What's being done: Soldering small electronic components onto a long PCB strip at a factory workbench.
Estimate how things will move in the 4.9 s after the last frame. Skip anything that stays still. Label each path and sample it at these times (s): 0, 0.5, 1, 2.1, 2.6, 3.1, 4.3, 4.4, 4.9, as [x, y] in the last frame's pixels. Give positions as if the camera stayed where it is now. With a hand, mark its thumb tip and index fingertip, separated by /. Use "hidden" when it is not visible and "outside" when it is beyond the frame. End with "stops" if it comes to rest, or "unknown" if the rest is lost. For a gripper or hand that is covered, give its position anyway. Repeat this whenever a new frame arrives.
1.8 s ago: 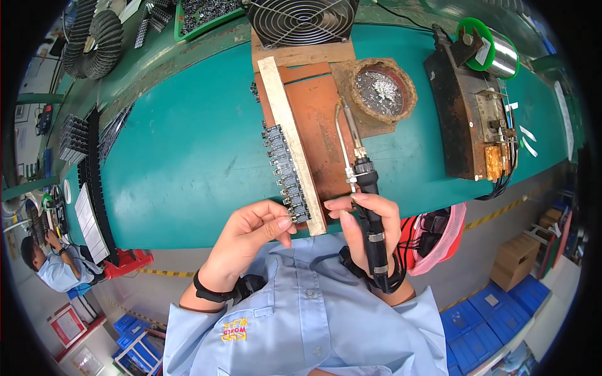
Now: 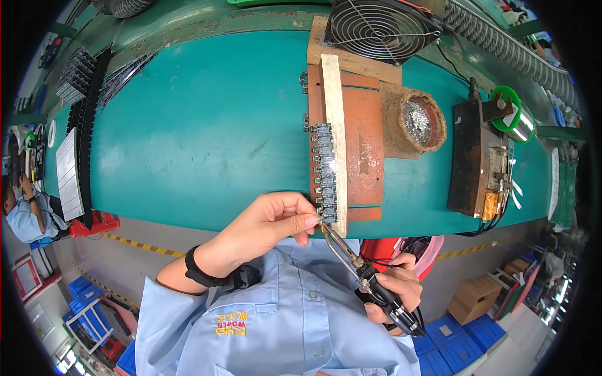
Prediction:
black soldering iron with solder feed tube: [373, 284] [394, 272] [415, 193] [377, 279] [375, 279] [372, 281] [385, 197] [387, 198] [390, 198]
long PCB strip with components: [324, 173] [325, 173] [323, 174] [325, 173] [325, 173] [324, 173] [330, 175] [338, 176] [338, 162]
left hand: [316, 219]/[315, 225] [315, 218]/[315, 224] [315, 218]/[314, 224] [315, 218]/[315, 225] [315, 220]/[315, 226] [316, 221]/[314, 225] [329, 235]/[324, 202] [333, 234]/[328, 202] [338, 217]/[335, 181]
right hand: [361, 302]/[379, 276] [382, 285]/[403, 259] [388, 210]/[412, 191] [365, 299]/[386, 268] [364, 298]/[378, 271] [364, 300]/[379, 273] [355, 212]/[373, 199] [357, 215]/[374, 202] [363, 213]/[381, 201]

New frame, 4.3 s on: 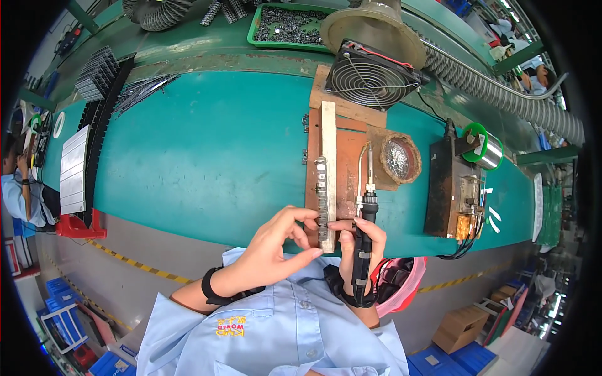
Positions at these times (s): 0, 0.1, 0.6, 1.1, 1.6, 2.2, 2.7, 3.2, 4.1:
black soldering iron with solder feed tube: [367, 218] [369, 219] [376, 218] [378, 221] [378, 220] [377, 222] [374, 223] [380, 222] [455, 246]
long PCB strip with components: [322, 198] [328, 199] [330, 186] [339, 168] [340, 173] [340, 178] [334, 182] [238, 4] hidden
left hand: [319, 248]/[316, 221] [323, 248]/[319, 221] [327, 231]/[326, 200] [332, 200]/[331, 172] [338, 211]/[332, 182] [340, 219]/[332, 189] [331, 226]/[329, 196] [242, 66]/[254, 32] [213, 42]/[212, 41]
right hand: [342, 231]/[356, 220] [343, 233]/[358, 222] [348, 232]/[363, 221] [345, 234]/[361, 224] [345, 233]/[361, 223] [344, 232]/[361, 223] [343, 234]/[359, 225] [350, 229]/[365, 220] [441, 222]/[457, 210]

